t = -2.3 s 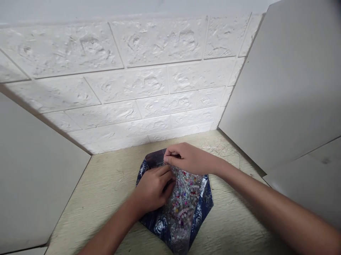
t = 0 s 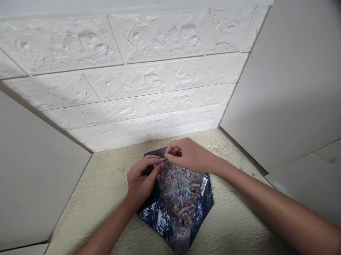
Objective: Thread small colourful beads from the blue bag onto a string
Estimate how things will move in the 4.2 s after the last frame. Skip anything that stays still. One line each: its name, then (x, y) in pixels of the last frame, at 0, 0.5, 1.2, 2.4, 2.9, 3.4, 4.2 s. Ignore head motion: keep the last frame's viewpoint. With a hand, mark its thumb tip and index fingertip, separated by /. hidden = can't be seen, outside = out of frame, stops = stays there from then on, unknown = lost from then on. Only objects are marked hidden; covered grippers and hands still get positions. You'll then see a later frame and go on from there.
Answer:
left hand: (162, 164)/(165, 163) (162, 164)/(164, 163) (162, 164)/(164, 162) (161, 165)/(163, 162) (163, 167)/(166, 165) (162, 165)/(165, 163) (164, 167)/(164, 170)

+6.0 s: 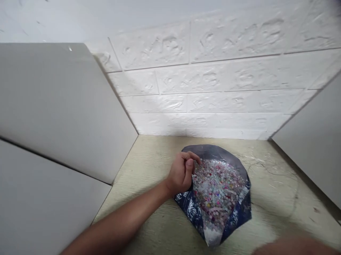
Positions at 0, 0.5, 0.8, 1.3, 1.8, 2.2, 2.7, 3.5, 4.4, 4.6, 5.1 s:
thin clear beading string: (193, 160) (194, 162) (193, 162) (198, 157) (217, 159) (218, 168) (214, 166) (211, 161) (211, 163) (210, 164) (219, 175)
left hand: (190, 163)/(193, 162) (192, 165)/(194, 166) (191, 165)/(192, 167) (194, 159)/(195, 162) (210, 180)/(205, 177) (208, 181)/(207, 174) (207, 167)/(210, 169) (205, 160)/(203, 159) (206, 171)/(208, 171) (201, 170)/(203, 172) (192, 179)/(195, 181)

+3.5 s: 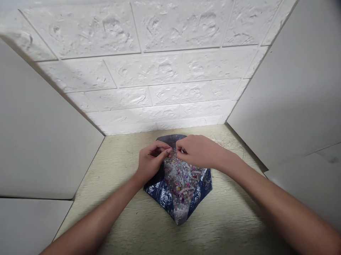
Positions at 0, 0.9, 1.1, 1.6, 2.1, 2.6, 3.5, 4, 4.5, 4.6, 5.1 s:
thin clear beading string: (176, 152) (180, 154) (179, 155) (187, 162) (187, 165) (188, 159) (191, 164) stops
left hand: (171, 151)/(170, 151) (175, 162)/(178, 161) (172, 162)/(174, 163) (164, 172)/(167, 174) (174, 169)/(175, 176) (185, 162)/(188, 161) (186, 162)/(188, 160) (187, 163)/(189, 160) stops
right hand: (179, 152)/(185, 158) (181, 159)/(184, 160) (182, 159)/(185, 161) (192, 169)/(192, 171) (188, 167)/(192, 170) (192, 162)/(189, 163) (196, 169)/(193, 166) (198, 169)/(191, 162) stops

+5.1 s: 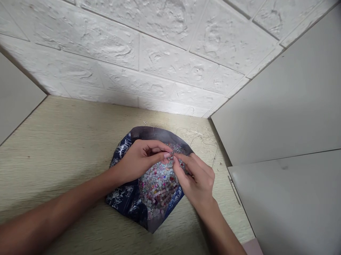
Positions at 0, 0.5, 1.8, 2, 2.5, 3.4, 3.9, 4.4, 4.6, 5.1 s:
left hand: (171, 155)/(174, 153) (170, 157)/(173, 155) (160, 144)/(160, 145) (157, 143)/(157, 145) (166, 153)/(172, 154) (167, 155)/(173, 156) (159, 158)/(165, 162) (165, 161)/(161, 162) (166, 159)/(164, 161) (170, 155)/(170, 153)
right hand: (177, 162)/(175, 155) (176, 162)/(174, 158) (177, 162)/(175, 162) (177, 162)/(176, 163) (179, 167)/(178, 145) (175, 162)/(173, 149) (177, 160)/(174, 156) stops

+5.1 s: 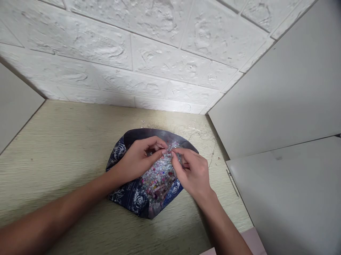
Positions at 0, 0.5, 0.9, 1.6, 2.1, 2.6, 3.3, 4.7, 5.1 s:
left hand: (167, 152)/(167, 150) (169, 153)/(168, 152) (169, 153)/(168, 151) (169, 154)/(168, 152) (170, 156)/(168, 153) (170, 155)/(168, 153) (169, 154)/(169, 153) (159, 139)/(155, 142) (167, 153)/(169, 156)
right hand: (175, 156)/(172, 152) (174, 157)/(172, 153) (174, 157)/(172, 154) (174, 157)/(172, 155) (175, 157)/(173, 155) (175, 157)/(173, 156) (174, 158)/(173, 156) (178, 155)/(176, 154) (168, 163)/(167, 147)

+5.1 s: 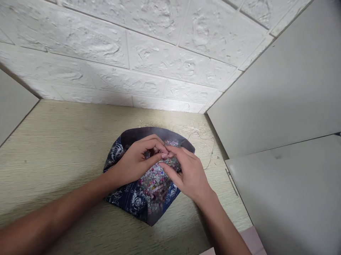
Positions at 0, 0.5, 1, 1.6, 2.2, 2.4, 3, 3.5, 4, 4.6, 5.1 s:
thin clear beading string: (169, 153) (176, 150) (174, 152) (175, 152) (173, 153) stops
left hand: (166, 153)/(167, 156) (164, 153)/(165, 156) (160, 157)/(161, 155) (163, 156)/(167, 158) (168, 154)/(170, 154) (167, 153)/(170, 153) (168, 153)/(170, 156) stops
right hand: (166, 163)/(165, 146) (179, 155)/(175, 153) (176, 158)/(173, 156) (177, 156)/(174, 155) (175, 157)/(173, 156) (174, 158)/(171, 157) (176, 158)/(173, 156) (176, 159)/(172, 154) (174, 159)/(171, 157) stops

